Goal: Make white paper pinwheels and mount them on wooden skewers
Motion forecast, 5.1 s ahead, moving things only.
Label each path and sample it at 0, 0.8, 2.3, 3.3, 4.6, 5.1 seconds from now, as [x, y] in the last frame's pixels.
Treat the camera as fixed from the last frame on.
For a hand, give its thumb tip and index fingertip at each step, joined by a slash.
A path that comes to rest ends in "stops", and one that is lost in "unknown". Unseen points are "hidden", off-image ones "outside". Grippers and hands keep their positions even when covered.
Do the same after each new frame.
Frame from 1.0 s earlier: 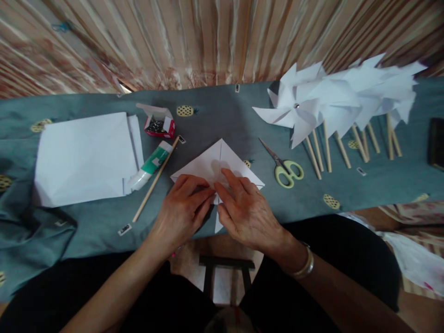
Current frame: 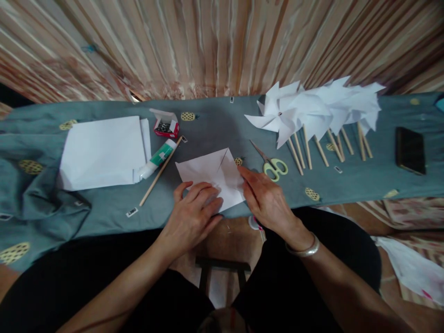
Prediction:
white paper square with diagonal cuts (pinwheel head): [215, 179] [209, 180] [214, 181] [217, 177] [221, 172] [221, 172]
left hand: [221, 214]/[223, 202] [199, 200]/[208, 182] [209, 207]/[218, 197] [210, 204]/[220, 194] [213, 201]/[224, 192] [213, 201]/[225, 191]
right hand: [246, 186]/[237, 169] [238, 191]/[227, 180] [228, 195]/[222, 196] [225, 189]/[224, 185] [231, 190]/[222, 178] [231, 190]/[217, 178]

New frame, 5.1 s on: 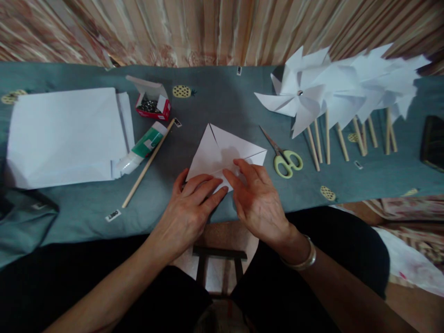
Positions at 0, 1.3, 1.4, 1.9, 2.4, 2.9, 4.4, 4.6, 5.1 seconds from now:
white paper square with diagonal cuts (pinwheel head): [223, 166] [224, 168] [223, 168] [221, 170] [214, 180] [212, 179] [211, 180] stops
left hand: [213, 202]/[228, 190] [211, 201]/[226, 189] [210, 202]/[226, 189] [202, 195]/[217, 181] [198, 216]/[206, 197] [198, 221]/[208, 218] [218, 219]/[222, 210] [217, 219]/[222, 210] [212, 219]/[221, 200]
right hand: [235, 189]/[219, 174] [262, 167]/[250, 149] [262, 167]/[250, 149] [257, 165]/[251, 144] [252, 190]/[244, 176] [253, 194]/[238, 183] [247, 201]/[228, 197] [243, 207]/[224, 208] [231, 196]/[223, 197]

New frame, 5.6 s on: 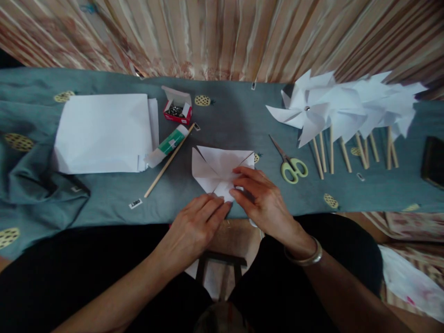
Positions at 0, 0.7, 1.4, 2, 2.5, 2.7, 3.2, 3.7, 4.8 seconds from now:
left hand: [223, 218]/[231, 206] [222, 219]/[230, 207] [222, 218]/[230, 206] [220, 215]/[229, 204] [219, 214]/[230, 204] [219, 214]/[229, 204] [221, 214]/[227, 209] [221, 215]/[226, 209] [195, 193]/[206, 188]
right hand: [233, 190]/[231, 189] [232, 187]/[229, 188] [232, 185]/[229, 188] [232, 183]/[229, 188] [230, 183]/[227, 184] [230, 184]/[224, 184] [228, 194]/[214, 186] [223, 196]/[211, 184] [259, 172]/[248, 162]

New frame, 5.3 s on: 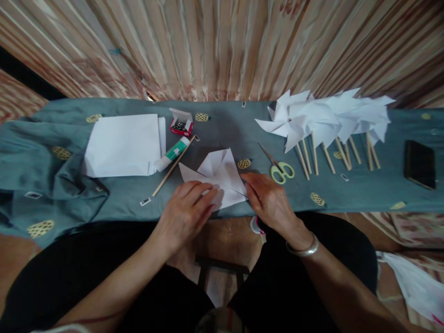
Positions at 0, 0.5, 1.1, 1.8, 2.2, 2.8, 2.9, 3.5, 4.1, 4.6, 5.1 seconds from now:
left hand: [210, 202]/[218, 191] [218, 207]/[224, 200] [221, 207]/[224, 204] [218, 209]/[223, 204] [214, 210]/[221, 198] [216, 211]/[222, 200] [216, 211]/[222, 200] [218, 210]/[223, 200] stops
right hand: [249, 186]/[239, 179] [250, 197]/[236, 189] [252, 198]/[238, 191] [231, 189]/[228, 191] [228, 187]/[225, 190] [227, 185]/[225, 189] [227, 185]/[225, 189] [225, 186]/[217, 185] [224, 188]/[216, 184] stops

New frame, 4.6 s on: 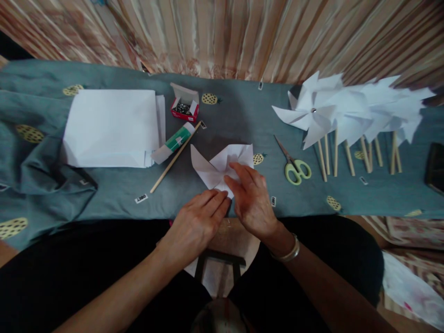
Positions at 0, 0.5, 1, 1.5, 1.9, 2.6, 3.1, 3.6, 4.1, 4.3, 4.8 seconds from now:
left hand: [225, 213]/[231, 202] [227, 210]/[232, 201] [225, 209]/[233, 197] [214, 202]/[223, 193] [214, 201]/[224, 192] [216, 198]/[225, 191] [217, 199]/[226, 191] [217, 199]/[225, 191] [216, 196]/[226, 188] [216, 193]/[227, 187] [216, 192]/[226, 184]
right hand: [233, 188]/[221, 182] [234, 188]/[220, 181] [254, 165]/[252, 146] [256, 170]/[251, 153] [254, 177]/[246, 164] [260, 176]/[250, 163] [241, 195]/[230, 174] [237, 195]/[227, 176] [246, 185]/[236, 169] [246, 185]/[237, 168] [240, 192]/[229, 173]

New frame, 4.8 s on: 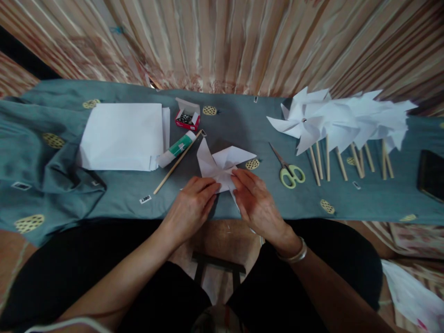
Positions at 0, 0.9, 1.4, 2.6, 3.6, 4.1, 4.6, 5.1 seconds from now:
left hand: [215, 194]/[224, 187] [215, 194]/[224, 187] [216, 194]/[224, 184] [215, 192]/[224, 180] stops
right hand: [237, 194]/[227, 177] [224, 200]/[221, 178] [223, 200]/[223, 180] [236, 173]/[231, 171] [231, 170]/[229, 173] [230, 174]/[225, 177] [232, 178]/[225, 177] [231, 179]/[225, 175]

